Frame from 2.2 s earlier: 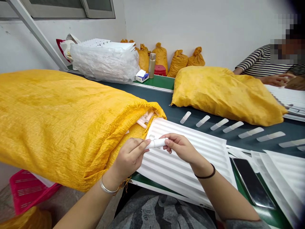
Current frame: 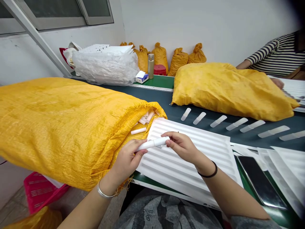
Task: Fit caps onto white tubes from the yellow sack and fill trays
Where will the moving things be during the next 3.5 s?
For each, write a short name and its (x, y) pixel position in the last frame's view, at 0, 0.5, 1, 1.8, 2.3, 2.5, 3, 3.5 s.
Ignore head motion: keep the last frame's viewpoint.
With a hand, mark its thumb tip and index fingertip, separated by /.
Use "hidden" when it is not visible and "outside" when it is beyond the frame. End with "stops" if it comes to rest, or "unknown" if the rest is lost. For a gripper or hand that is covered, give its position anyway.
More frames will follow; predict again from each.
white tube: (147, 145) (149, 148) (176, 112) (185, 113) stops
white tube: (139, 131) (139, 131) (140, 129) (146, 136) (150, 147) (150, 147) (156, 146) (158, 153)
white tube cap: (162, 141) (159, 147) (177, 109) (187, 110) stops
white tube cap: (157, 144) (157, 144) (157, 144) (161, 135) (165, 144) (165, 143) (165, 144) (164, 152)
left hand: (145, 150)/(149, 141) (150, 153)/(154, 144) (138, 131)/(140, 131) (146, 142)/(149, 133) (153, 150)/(156, 146) (152, 152)/(156, 144) (148, 152)/(156, 142) (156, 161)/(156, 142)
right hand: (166, 141)/(161, 137) (159, 151)/(156, 147) (174, 117)/(176, 116) (165, 140)/(160, 133) (173, 146)/(166, 139) (172, 145)/(166, 138) (169, 144)/(164, 141) (166, 154)/(167, 150)

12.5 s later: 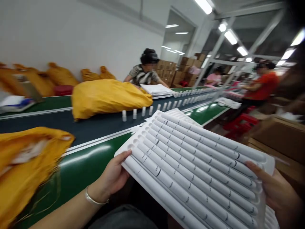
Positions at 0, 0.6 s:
white tray filled with caps: (193, 169) (74, 175)
left hand: (131, 152)/(136, 148) (2, 217)/(9, 208)
right hand: (243, 164)/(243, 154) (131, 140)/(136, 134)

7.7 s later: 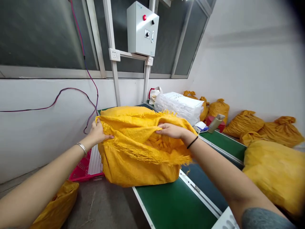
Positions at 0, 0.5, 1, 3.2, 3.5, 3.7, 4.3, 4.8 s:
left hand: (114, 136)/(98, 118) (103, 138)/(102, 119) (161, 122)/(164, 122) (147, 106)/(146, 107) (150, 118)/(147, 118) (149, 120)/(146, 117) (147, 206)/(148, 194) (136, 199)/(136, 202)
right hand: (154, 135)/(155, 137) (158, 115)/(153, 118) (165, 121)/(168, 119) (164, 225)/(160, 218) (180, 189)/(179, 193) (166, 167)/(163, 167) (176, 179)/(171, 170) (181, 171)/(182, 173)

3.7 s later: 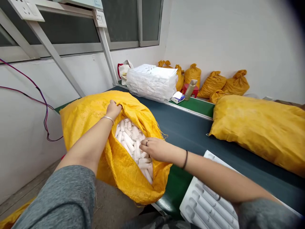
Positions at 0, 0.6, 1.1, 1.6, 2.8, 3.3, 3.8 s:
yellow woven sack of tubes: (114, 143) (113, 140) (113, 139) (111, 139) (127, 140) (127, 143) (123, 140)
left hand: (121, 105)/(116, 103) (137, 190)/(137, 179) (125, 189)/(126, 191) (123, 202)/(120, 209) (164, 215)/(166, 219) (179, 204)/(186, 198) (155, 127)/(150, 125)
right hand: (147, 150)/(145, 151) (161, 154)/(155, 148) (164, 145)/(166, 147) (171, 127)/(171, 130) (202, 144)/(200, 145) (210, 149)/(202, 147) outside

